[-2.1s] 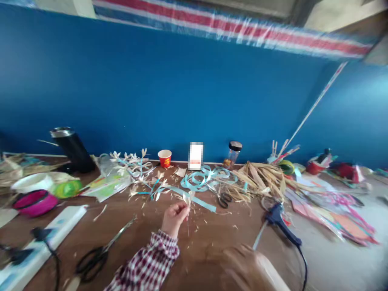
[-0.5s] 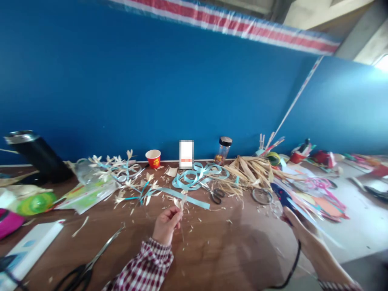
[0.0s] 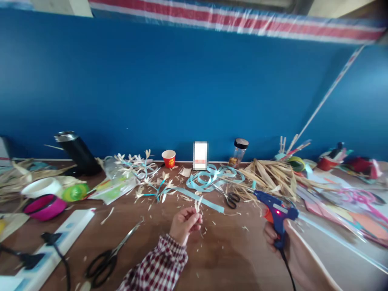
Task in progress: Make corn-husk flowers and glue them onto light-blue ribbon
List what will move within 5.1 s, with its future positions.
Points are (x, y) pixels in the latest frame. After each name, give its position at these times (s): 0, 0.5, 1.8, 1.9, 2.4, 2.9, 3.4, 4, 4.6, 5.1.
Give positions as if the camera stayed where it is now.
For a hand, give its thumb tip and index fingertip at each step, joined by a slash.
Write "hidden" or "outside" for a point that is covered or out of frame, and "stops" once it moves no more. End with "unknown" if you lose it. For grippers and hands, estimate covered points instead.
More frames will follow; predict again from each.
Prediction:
blue hot glue gun: (277, 213) hidden (222, 221) (222, 221) (222, 221) (223, 220) (221, 221) (223, 220) (220, 220) (255, 212)

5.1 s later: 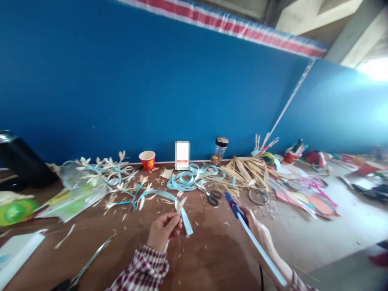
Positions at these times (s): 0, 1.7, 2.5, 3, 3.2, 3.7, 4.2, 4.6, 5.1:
blue hot glue gun: (235, 208) (259, 208) stops
corn-husk flower: (179, 205) (135, 197) (128, 199) (163, 202) (166, 202) stops
left hand: (182, 215)/(180, 215) (140, 206)/(140, 205) (131, 208)/(129, 204) (164, 208)/(163, 209) (169, 210)/(167, 209) stops

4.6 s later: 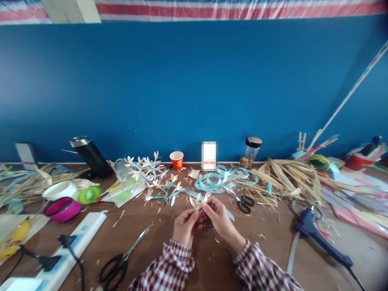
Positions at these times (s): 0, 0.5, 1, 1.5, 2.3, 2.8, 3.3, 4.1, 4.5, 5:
right hand: (203, 203)/(205, 206) (203, 204)/(206, 206) (202, 204)/(205, 206) (202, 204)/(205, 207) (202, 204)/(205, 208) (202, 204)/(205, 208) (202, 204)/(204, 207) (199, 207)/(199, 212) (198, 210)/(198, 212) (198, 209)/(200, 214)

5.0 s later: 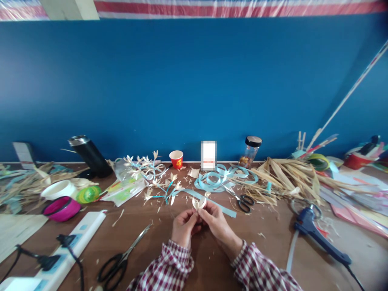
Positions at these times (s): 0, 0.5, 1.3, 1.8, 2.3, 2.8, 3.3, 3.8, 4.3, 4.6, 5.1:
corn-husk flower: (198, 205) (197, 204) (160, 191) (150, 193) (167, 194) (190, 200) (191, 202) (188, 201) (189, 200) (190, 201) (193, 201)
left hand: (200, 211)/(198, 213) (199, 210)/(197, 212) (161, 198)/(159, 198) (154, 198)/(152, 199) (170, 200)/(166, 201) (191, 207)/(188, 208) (191, 208)/(188, 207) (189, 206)/(185, 206) (192, 208)/(188, 208) (192, 208)/(189, 208) (195, 211)/(194, 209)
right hand: (198, 208)/(200, 213) (198, 209)/(200, 213) (201, 199)/(201, 200) (175, 203)/(171, 203) (196, 200)/(190, 201) (202, 210)/(196, 212) (197, 208)/(200, 200) (193, 208)/(196, 206) stops

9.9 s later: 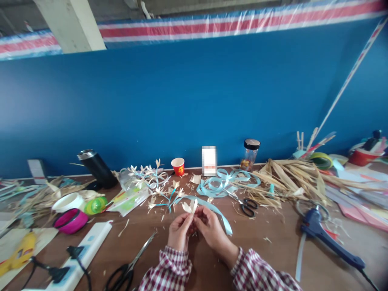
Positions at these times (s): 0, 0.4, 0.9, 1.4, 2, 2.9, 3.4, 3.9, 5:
corn-husk flower: (190, 208) (190, 207) (192, 207) (195, 209) (200, 209) (200, 208) (200, 208) (197, 207) (198, 205)
left hand: (193, 214)/(193, 214) (193, 214)/(192, 213) (194, 213)/(194, 214) (196, 217)/(196, 215) (201, 217)/(200, 217) (198, 218)/(199, 219) (198, 219)/(200, 218) (198, 216)/(199, 215) (199, 214)/(199, 214)
right hand: (194, 217)/(194, 215) (195, 215)/(194, 213) (195, 215)/(196, 214) (198, 220)/(198, 219) (202, 218)/(203, 220) (202, 220)/(200, 218) (203, 220)/(200, 218) (203, 221)/(197, 214) (204, 218)/(200, 217)

